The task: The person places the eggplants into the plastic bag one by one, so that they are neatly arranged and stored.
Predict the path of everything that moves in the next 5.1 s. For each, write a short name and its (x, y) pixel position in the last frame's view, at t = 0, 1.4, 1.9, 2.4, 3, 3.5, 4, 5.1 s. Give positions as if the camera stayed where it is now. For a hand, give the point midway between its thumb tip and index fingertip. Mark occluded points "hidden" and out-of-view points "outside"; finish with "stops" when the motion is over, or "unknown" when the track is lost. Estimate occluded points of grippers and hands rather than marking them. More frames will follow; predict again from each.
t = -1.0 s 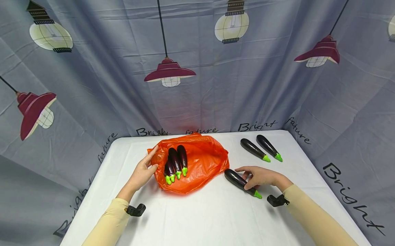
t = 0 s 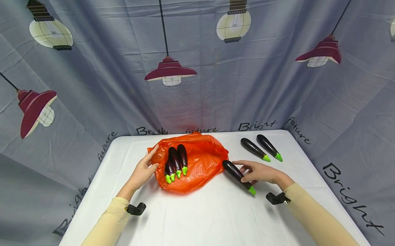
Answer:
dark purple eggplant with green stem: (238, 177) (217, 165) (210, 164) (202, 162) (196, 160) (193, 159) (191, 158) (191, 156)
right hand: (241, 173) (221, 162) (214, 161) (206, 159) (200, 156) (197, 155) stops

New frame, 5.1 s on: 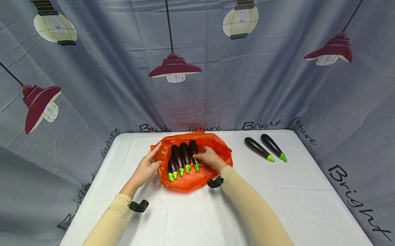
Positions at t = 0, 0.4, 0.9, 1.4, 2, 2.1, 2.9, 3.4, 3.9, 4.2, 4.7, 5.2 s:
right hand: (199, 151) (199, 152) (199, 152) (203, 154) (204, 154) (204, 154) (214, 156) (229, 155) (251, 147) (261, 146) (265, 145) (264, 145)

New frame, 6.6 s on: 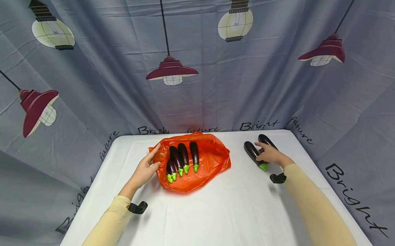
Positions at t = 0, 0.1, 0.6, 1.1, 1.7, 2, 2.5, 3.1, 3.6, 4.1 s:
dark purple eggplant with green stem: (255, 155) (255, 155) (255, 155) (254, 155) (253, 155) (250, 153) (245, 151) (237, 149) (227, 151) (220, 154)
right hand: (260, 151) (260, 152) (260, 152) (259, 152) (258, 151) (255, 149) (250, 148) (243, 146) (233, 149) (225, 152)

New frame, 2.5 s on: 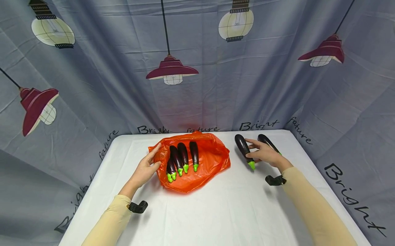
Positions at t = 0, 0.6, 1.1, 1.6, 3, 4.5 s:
dark purple eggplant with green stem: (244, 150) (237, 148) (227, 151) (220, 153) (207, 157) (202, 154)
right hand: (250, 148) (242, 146) (233, 148) (225, 151) (212, 155) (206, 150)

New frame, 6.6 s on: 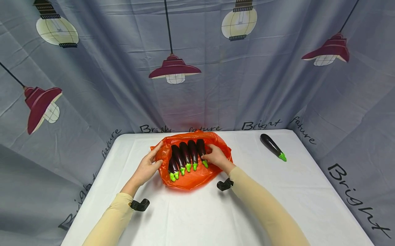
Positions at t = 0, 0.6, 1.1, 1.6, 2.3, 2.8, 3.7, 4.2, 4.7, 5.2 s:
right hand: (208, 151) (212, 151) (218, 150) (221, 149) (234, 145) (252, 142) (269, 144) (279, 145) stops

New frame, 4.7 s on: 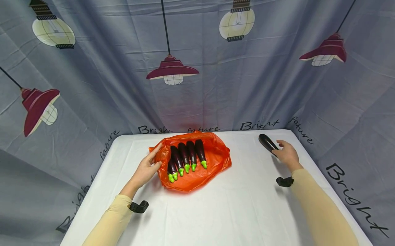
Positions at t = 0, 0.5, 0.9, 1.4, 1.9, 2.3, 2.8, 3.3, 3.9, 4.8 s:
dark purple eggplant with green stem: (272, 146) (271, 146) (271, 146) (270, 149) (268, 152) (268, 155) (268, 156) (268, 156) (261, 150) (241, 151)
right hand: (281, 146) (280, 146) (279, 146) (278, 148) (275, 151) (274, 154) (274, 154) (274, 154) (268, 148) (248, 149)

